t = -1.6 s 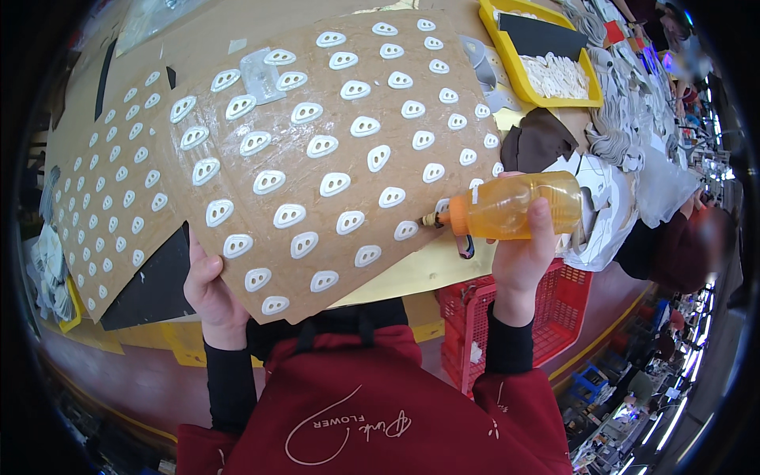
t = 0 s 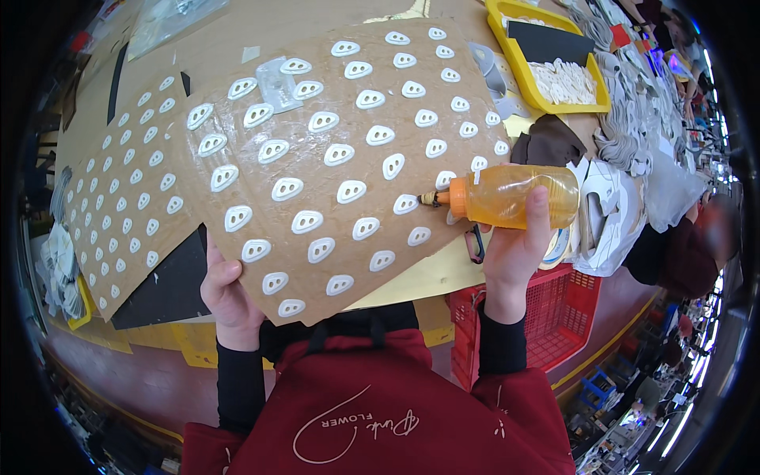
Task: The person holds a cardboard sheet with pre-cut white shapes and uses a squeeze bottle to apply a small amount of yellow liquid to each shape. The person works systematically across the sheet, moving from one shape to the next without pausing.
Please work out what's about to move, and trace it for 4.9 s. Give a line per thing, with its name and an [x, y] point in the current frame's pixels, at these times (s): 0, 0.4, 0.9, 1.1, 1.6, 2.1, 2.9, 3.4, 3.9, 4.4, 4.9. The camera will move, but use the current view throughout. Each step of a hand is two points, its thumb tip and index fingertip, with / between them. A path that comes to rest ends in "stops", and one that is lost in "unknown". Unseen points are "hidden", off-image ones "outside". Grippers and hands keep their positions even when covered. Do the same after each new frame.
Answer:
squeeze bottle of yellow liquid with orange cap: [513, 197] [503, 186] [519, 186] [516, 189] [513, 215] [496, 243] [511, 185] [502, 177] [497, 181] [502, 196] [576, 178]
right hand: [541, 187]/[523, 171] [524, 180]/[519, 159] [546, 177]/[533, 159] [550, 183]/[525, 161] [540, 218]/[524, 185] [512, 266]/[509, 207] [558, 176]/[516, 150] [538, 164]/[513, 141] [503, 174]/[515, 150] [526, 202]/[524, 148] [630, 182]/[586, 141]

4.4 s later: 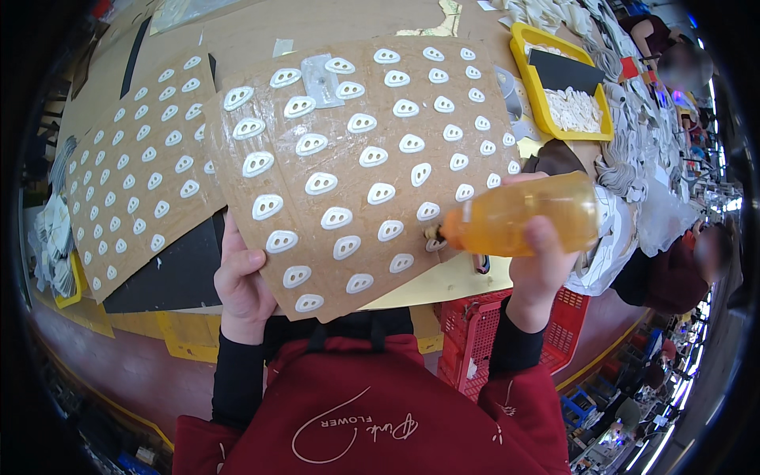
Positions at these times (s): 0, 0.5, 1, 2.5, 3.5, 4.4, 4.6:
squeeze bottle of yellow liquid with orange cap: [520, 217] [581, 205] [525, 192] [524, 175] [519, 155] [498, 182] [502, 197]
right hand: [544, 224]/[541, 175] [629, 212]/[593, 173] [557, 192]/[541, 166] [555, 166]/[535, 158] [538, 141]/[529, 131] [469, 196]/[498, 146] [473, 215]/[502, 160]

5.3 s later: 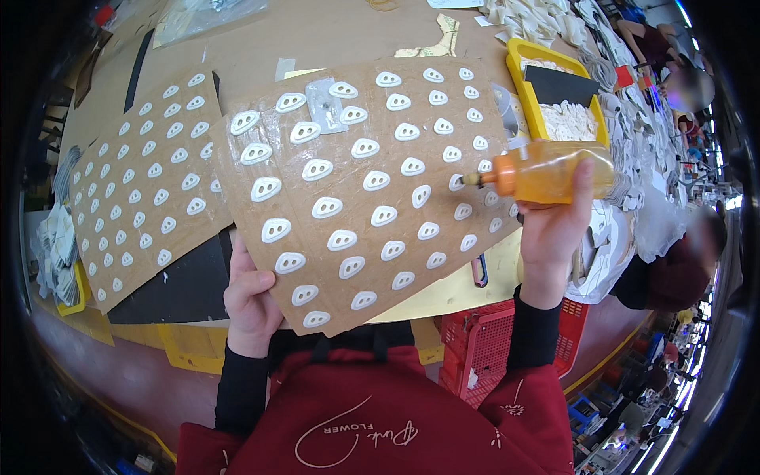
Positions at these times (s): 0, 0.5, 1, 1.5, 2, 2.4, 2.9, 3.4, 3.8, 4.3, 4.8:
squeeze bottle of yellow liquid with orange cap: [552, 172] [513, 165] [524, 167] [514, 186] [506, 198] [501, 202] [499, 192] [504, 163] [500, 164] [494, 164] [499, 140]
right hand: [587, 162]/[558, 149] [527, 148]/[520, 142] [554, 157]/[531, 144] [542, 185]/[524, 161] [521, 205]/[524, 169] [513, 217]/[518, 168] [514, 196]/[520, 158] [536, 153]/[513, 133] [512, 154]/[514, 132] [490, 165]/[500, 132] [491, 132]/[500, 123]

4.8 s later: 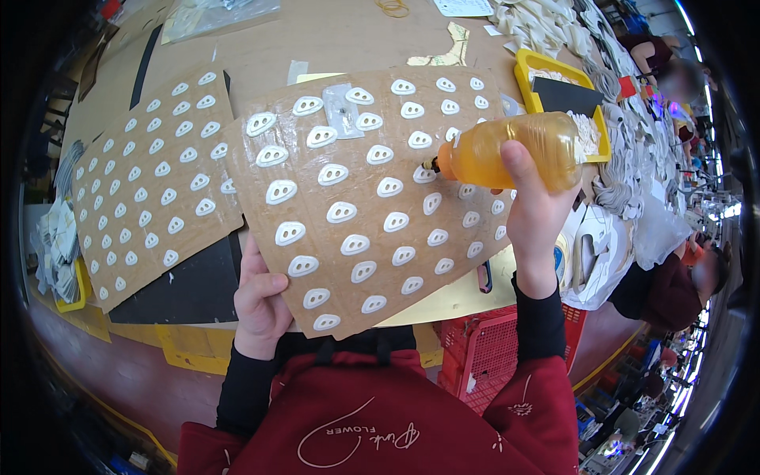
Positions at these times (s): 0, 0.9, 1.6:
squeeze bottle of yellow liquid with orange cap: [511, 153] [521, 154] [550, 154]
right hand: [505, 146]/[512, 135] [523, 143]/[523, 132] [583, 148]/[562, 135]

